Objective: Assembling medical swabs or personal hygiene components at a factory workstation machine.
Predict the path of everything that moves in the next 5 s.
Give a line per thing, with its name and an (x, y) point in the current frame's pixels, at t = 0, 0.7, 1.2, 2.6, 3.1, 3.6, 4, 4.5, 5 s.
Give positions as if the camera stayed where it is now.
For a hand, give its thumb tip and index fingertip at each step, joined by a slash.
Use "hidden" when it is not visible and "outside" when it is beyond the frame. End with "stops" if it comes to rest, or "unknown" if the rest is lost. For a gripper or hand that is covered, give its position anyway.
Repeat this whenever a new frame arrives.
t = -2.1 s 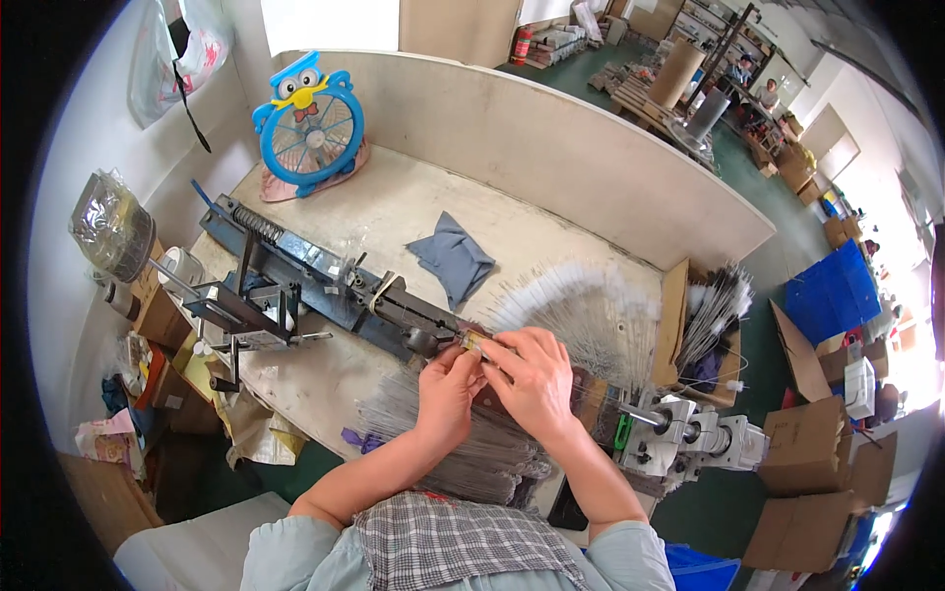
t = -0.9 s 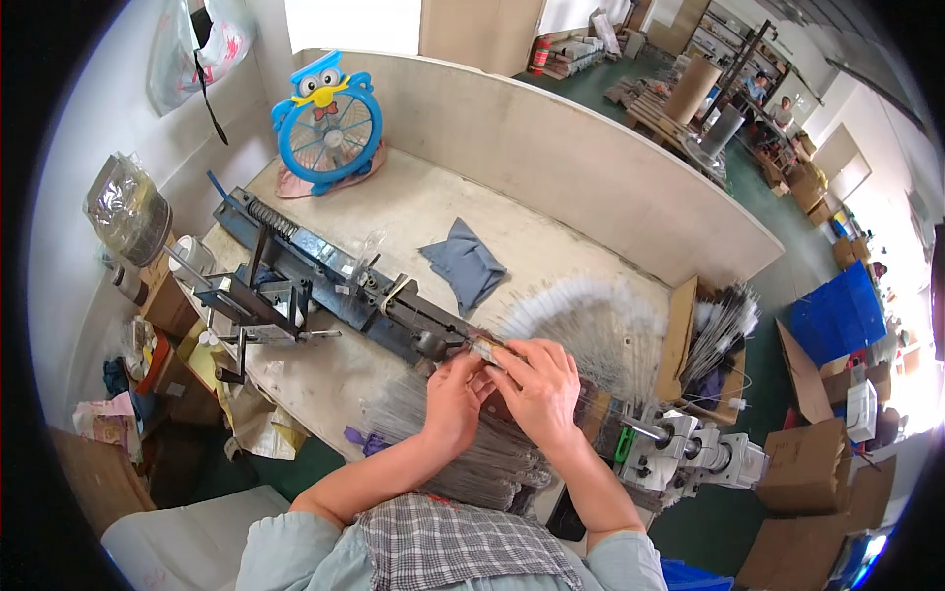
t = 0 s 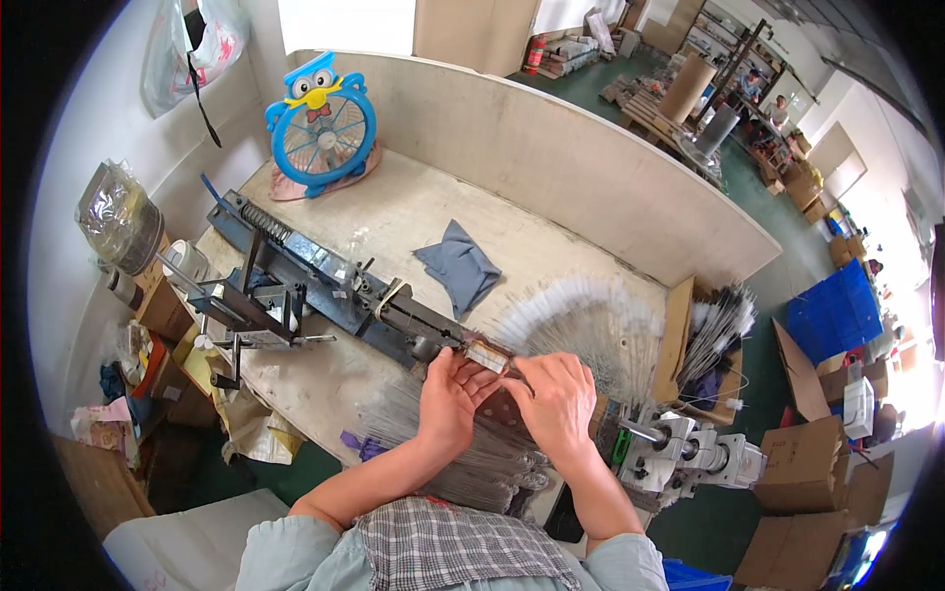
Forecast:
small yellow comb tool: (492, 349) (476, 368) (476, 368) (476, 368) (476, 368) (476, 368) (476, 368) (476, 368) (466, 377)
white-wrapped clamp lever: hidden (402, 360) (402, 360) (402, 360) (402, 360) (402, 360) (403, 361) (456, 391) (443, 380)
black cutter handle: (224, 381) (224, 381) (208, 358) (231, 382) stops
wire-stem brush with white bristles: (505, 363) (543, 386) (543, 386) (555, 392) (569, 325) hidden hidden hidden hidden
wire-stem brush with white bristles: hidden hidden hidden (605, 478) (611, 387) (513, 379) (508, 368) (523, 373) (523, 376)
left hand: (447, 349)/(480, 352) (416, 384)/(427, 374) (200, 351)/(212, 357) (565, 403)/(568, 394) (548, 374)/(550, 374) (457, 419)/(464, 407) (399, 355)/(422, 371) (460, 385)/(457, 387) (403, 381)/(391, 375)
right hand: (512, 380)/(519, 363) (549, 429)/(545, 418) (550, 466)/(549, 460) (678, 502)/(676, 498) (635, 404)/(632, 391) (517, 385)/(519, 378) (465, 351)/(471, 350) (501, 368)/(505, 360) (474, 385)/(474, 363)

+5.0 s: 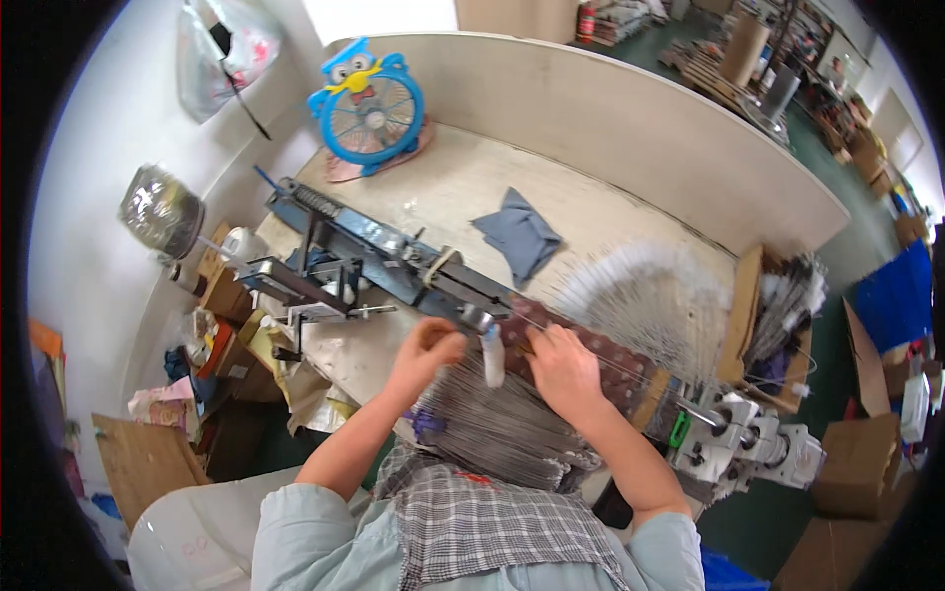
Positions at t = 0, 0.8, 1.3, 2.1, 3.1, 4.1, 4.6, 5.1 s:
small yellow comb tool: (523, 347) (586, 336) (589, 367) (542, 329) (533, 316) (535, 319) (540, 315) (545, 319)
wire-stem brush with white bristles: (583, 349) (583, 349) (583, 349) (554, 331) (538, 327) stops
left hand: (459, 351)/(448, 345) (491, 359)/(499, 365) (563, 348)/(572, 354) (509, 315)/(538, 330) (527, 327)/(532, 321) (521, 327)/(533, 319) (526, 329)/(531, 322) (532, 332)/(536, 322)
right hand: (531, 356)/(531, 333) (598, 349)/(599, 335) (606, 371)/(608, 355) (544, 328)/(551, 317) (548, 345)/(547, 323) (549, 344)/(549, 323) (549, 344)/(554, 324) (552, 347)/(559, 331)

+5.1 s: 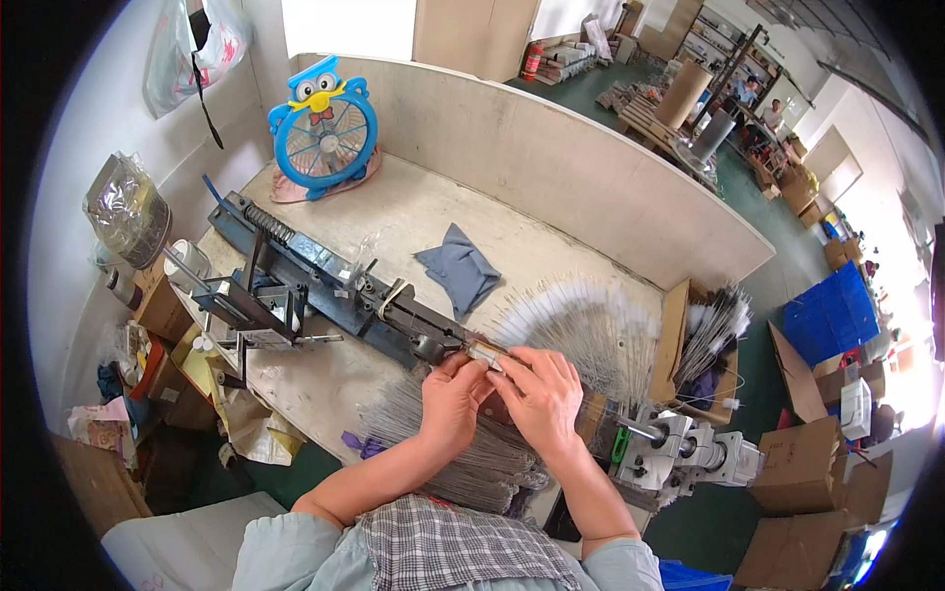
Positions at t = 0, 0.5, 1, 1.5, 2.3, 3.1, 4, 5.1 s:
small yellow comb tool: (489, 350) (493, 351) (478, 370) (478, 371) (478, 371) (478, 371) hidden (470, 387)
white-wrapped clamp lever: (465, 384) (465, 384) (465, 384) (465, 384) (473, 402) (447, 390) (371, 346) (445, 379)
black cutter handle: (232, 381) (232, 381) (232, 381) (218, 357) (227, 380) stops
wire-stem brush with white bristles: (495, 362) (506, 366) (569, 382) (569, 382) (569, 382) (581, 385) hidden hidden
wire-stem brush with white bristles: hidden hidden hidden hidden (502, 442) (610, 397) (512, 365) (521, 377)
left hand: (480, 363)/(482, 353) (439, 345)/(481, 347) (441, 356)/(469, 360) (208, 355)/(220, 363) (468, 384)/(481, 385) (557, 400)/(555, 397) (384, 352)/(416, 380) (400, 372)/(388, 367)
right hand: (500, 376)/(506, 361) (515, 382)/(520, 368) (527, 403)/(530, 390) (523, 452)/(524, 449) (557, 463)/(552, 450) (628, 399)/(630, 386) (464, 351)/(467, 348) (478, 395)/(481, 385)

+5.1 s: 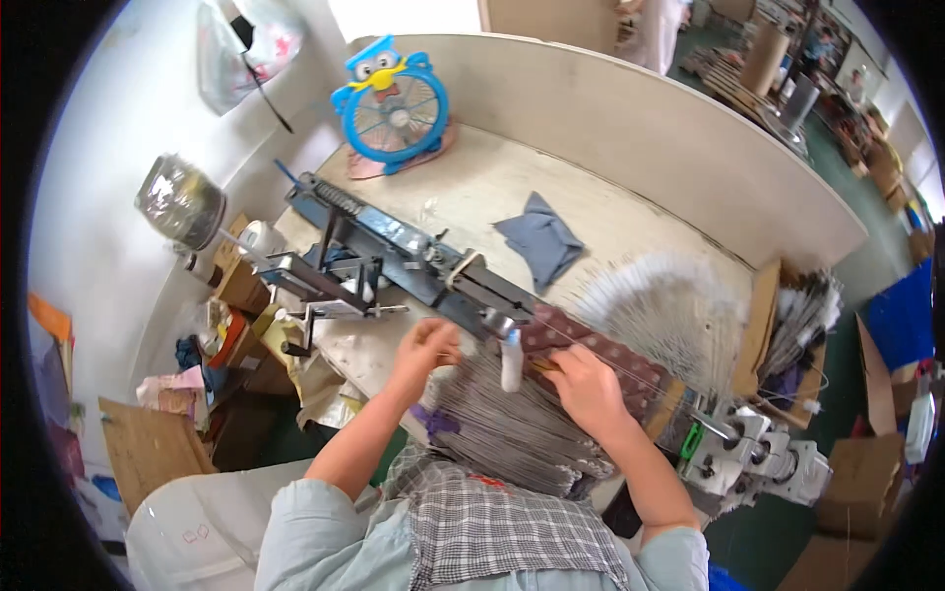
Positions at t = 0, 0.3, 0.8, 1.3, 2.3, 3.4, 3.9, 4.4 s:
small yellow comb tool: (543, 363) (543, 374) (608, 353) (602, 373) (565, 334) (560, 322) (565, 321) (554, 317)
wire-stem brush with white bristles: (594, 356) (594, 356) (594, 356) (592, 356) (567, 338) stops
left hand: (472, 344)/(461, 339) (373, 315)/(382, 321) (520, 363)/(524, 368) (573, 351)/(577, 356) (517, 316)/(551, 323) (545, 333)/(551, 330) (552, 336)/(554, 328) (494, 305)/(533, 316)
right hand: (550, 373)/(555, 362) (550, 379)/(555, 369) (624, 366)/(629, 352) (620, 379)/(624, 361) (557, 343)/(569, 323) (569, 348)/(577, 327) (571, 353)/(576, 334) (586, 367)/(586, 363)

